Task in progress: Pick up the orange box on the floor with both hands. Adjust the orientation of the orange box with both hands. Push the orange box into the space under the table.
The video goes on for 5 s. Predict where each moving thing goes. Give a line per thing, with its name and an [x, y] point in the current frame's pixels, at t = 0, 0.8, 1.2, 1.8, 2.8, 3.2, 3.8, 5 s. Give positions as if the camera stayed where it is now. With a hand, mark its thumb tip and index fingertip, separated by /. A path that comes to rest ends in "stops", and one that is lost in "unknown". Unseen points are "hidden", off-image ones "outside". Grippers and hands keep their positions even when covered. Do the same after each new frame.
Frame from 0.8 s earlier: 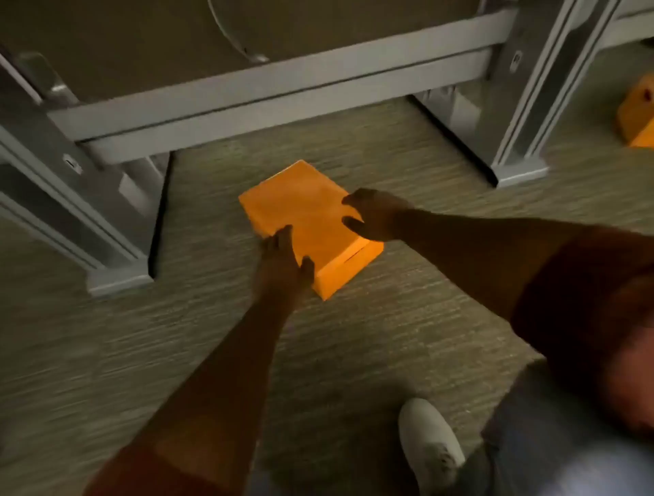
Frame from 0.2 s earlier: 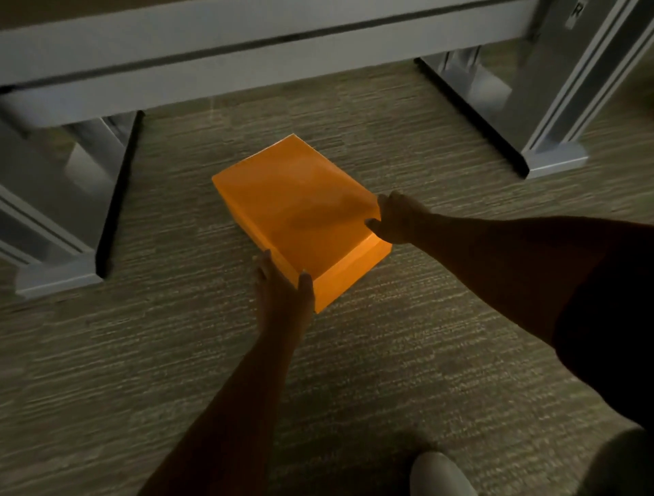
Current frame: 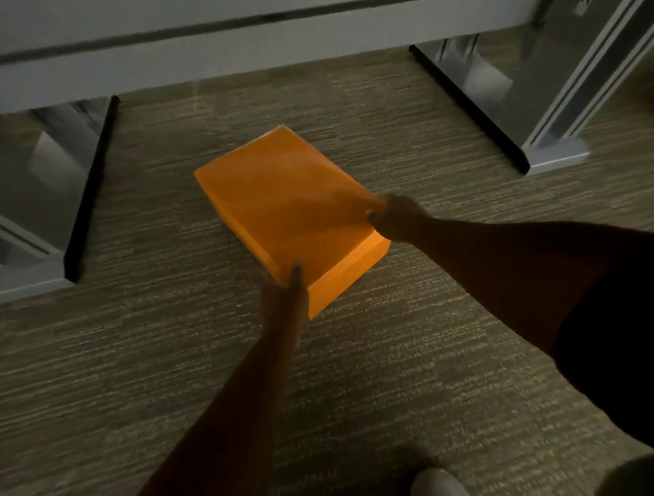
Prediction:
orange box: [292, 213] [285, 209] [235, 219] [126, 280] [53, 358] [67, 336] [96, 293] [36, 277]
left hand: [297, 262]/[264, 269] [289, 261]/[283, 272] [226, 281]/[227, 281] [95, 353]/[99, 352] [74, 427]/[44, 417] [76, 413]/[43, 407] [117, 358]/[100, 361] outside
right hand: [366, 211]/[383, 209] [364, 218]/[372, 214] [320, 232]/[329, 232] [231, 289]/[238, 291] [142, 383]/[156, 310] [78, 369]/[117, 307] [198, 293]/[231, 276] [138, 313]/[152, 314]

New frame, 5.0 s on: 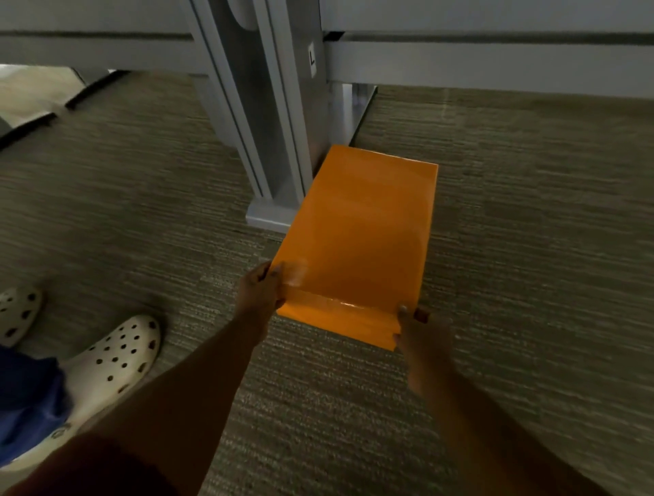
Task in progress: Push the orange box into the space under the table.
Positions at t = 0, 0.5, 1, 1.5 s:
orange box: [363, 237] [360, 237] [352, 244] [358, 264]
left hand: [280, 265]/[290, 268] [269, 271]/[274, 277] [295, 349]/[281, 329] [286, 353]/[264, 317]
right hand: [400, 304]/[401, 309] [391, 302]/[406, 291] [348, 356]/[388, 313] [338, 401]/[378, 309]

